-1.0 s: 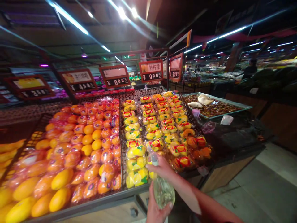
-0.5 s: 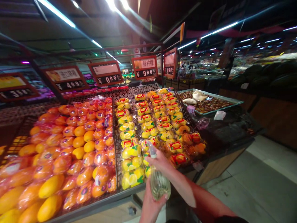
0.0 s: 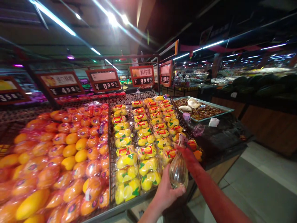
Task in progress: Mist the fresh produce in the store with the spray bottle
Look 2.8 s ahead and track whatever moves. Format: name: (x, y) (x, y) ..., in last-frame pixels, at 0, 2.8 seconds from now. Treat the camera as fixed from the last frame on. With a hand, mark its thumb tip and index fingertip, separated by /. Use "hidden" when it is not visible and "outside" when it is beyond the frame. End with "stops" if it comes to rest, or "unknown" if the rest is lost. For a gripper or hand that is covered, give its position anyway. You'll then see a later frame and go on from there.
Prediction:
clear plastic spray bottle: (179, 167) (178, 140)
right hand: (174, 144)/(176, 145) (169, 122)/(171, 122)

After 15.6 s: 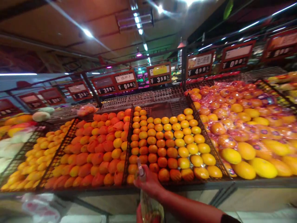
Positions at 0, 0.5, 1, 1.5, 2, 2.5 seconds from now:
clear plastic spray bottle: hidden (204, 179) (178, 171) (143, 164) (194, 149) (163, 140)

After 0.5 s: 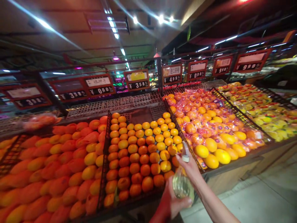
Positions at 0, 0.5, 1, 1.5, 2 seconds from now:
clear plastic spray bottle: (183, 180) (160, 178) (123, 180) (174, 151) (144, 148)
right hand: (176, 156)/(179, 151) (151, 157)/(154, 153) (106, 167)/(112, 160) (168, 132)/(172, 131) (135, 132)/(139, 129)

